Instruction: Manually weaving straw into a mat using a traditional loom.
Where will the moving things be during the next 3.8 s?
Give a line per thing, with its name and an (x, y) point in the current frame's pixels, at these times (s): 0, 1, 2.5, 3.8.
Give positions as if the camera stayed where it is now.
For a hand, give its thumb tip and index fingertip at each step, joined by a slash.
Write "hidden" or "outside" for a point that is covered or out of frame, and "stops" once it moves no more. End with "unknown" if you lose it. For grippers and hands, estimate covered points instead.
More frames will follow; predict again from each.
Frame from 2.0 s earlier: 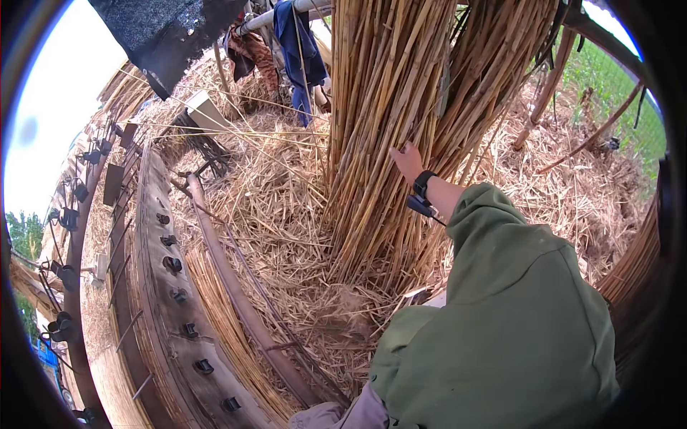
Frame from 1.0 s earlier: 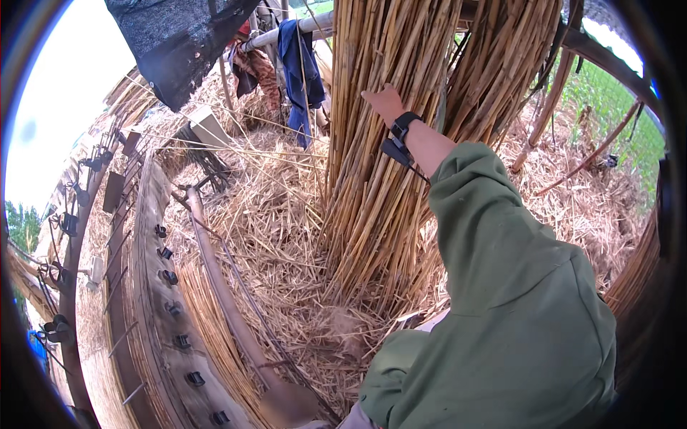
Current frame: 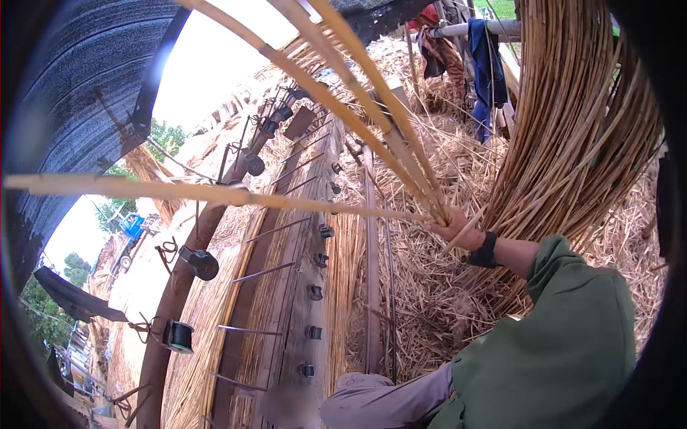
handful of long reed stalks: (392, 145) (359, 319) (394, 393) (388, 351)
right hand: (428, 229)/(434, 226) outside (283, 375)/(282, 369) outside

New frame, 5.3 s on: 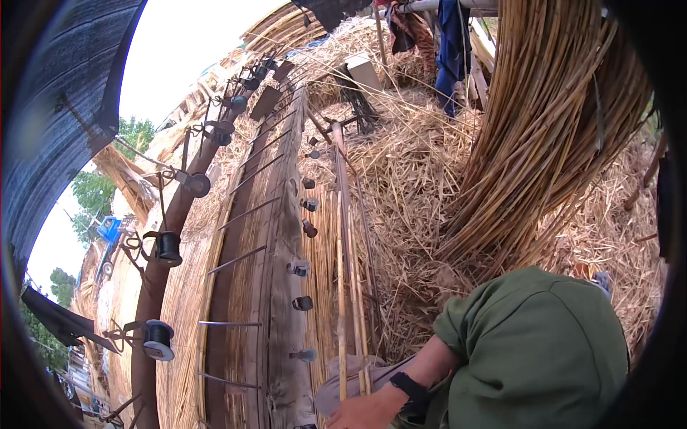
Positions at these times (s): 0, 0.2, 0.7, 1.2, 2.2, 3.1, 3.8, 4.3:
handful of long reed stalks: (350, 322) (345, 316) (345, 367) outside outside outside outside outside
single reed stalk: hidden hidden (260, 292) (269, 409) outside hidden hidden hidden
single reed stalk: hidden hidden hidden hidden hidden (298, 284) (319, 386) (343, 395)
left hand: outside outside outside outside outside outside outside outside/(339, 426)
right hand: outside (348, 428)/(337, 421) (277, 356)/(269, 345) (276, 387)/(266, 383) outside (278, 190)/(263, 198) (295, 288)/(283, 295) (317, 282)/(310, 294)

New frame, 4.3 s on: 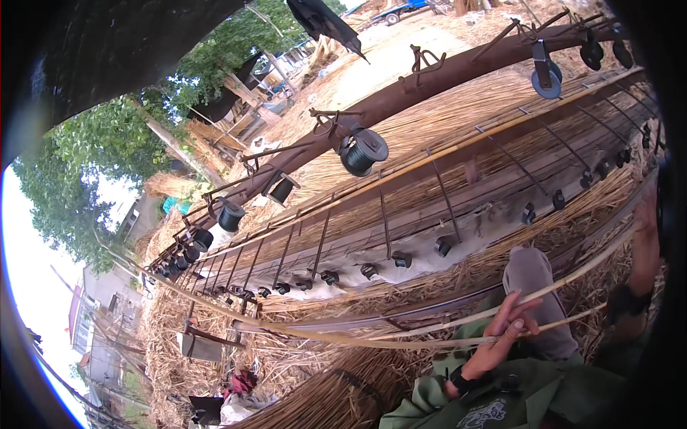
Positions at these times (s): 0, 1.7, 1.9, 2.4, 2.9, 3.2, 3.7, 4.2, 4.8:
handful of long reed stalks: (408, 344) (346, 353) (356, 341) (341, 288) (348, 280) (354, 278) (335, 284) (528, 300) (566, 301)
single reed stalk: (569, 279) (498, 299) (465, 295) (444, 266) (443, 254) (463, 244) (443, 249) (531, 149) (544, 117)
left hand: (518, 323)/(518, 287) (362, 333)/(362, 326) (394, 318)/(396, 312) (390, 272)/(393, 263) (395, 262)/(398, 256) (398, 259)/(399, 251) (358, 263)/(357, 255) (379, 316)/(383, 279) (387, 307)/(391, 287)

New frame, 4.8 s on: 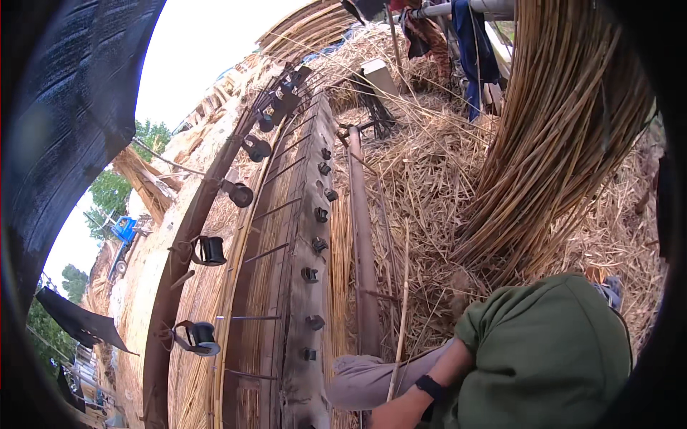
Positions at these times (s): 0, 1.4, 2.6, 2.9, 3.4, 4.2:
handful of long reed stalks: (398, 354) (372, 330) (285, 379) outside outside outside
left hand: outside outside outside outside outside (407, 426)/(389, 419)
right hand: outside (373, 412)/(364, 408) (319, 349)/(308, 344) (324, 292)/(314, 277) (390, 305)/(391, 308) outside

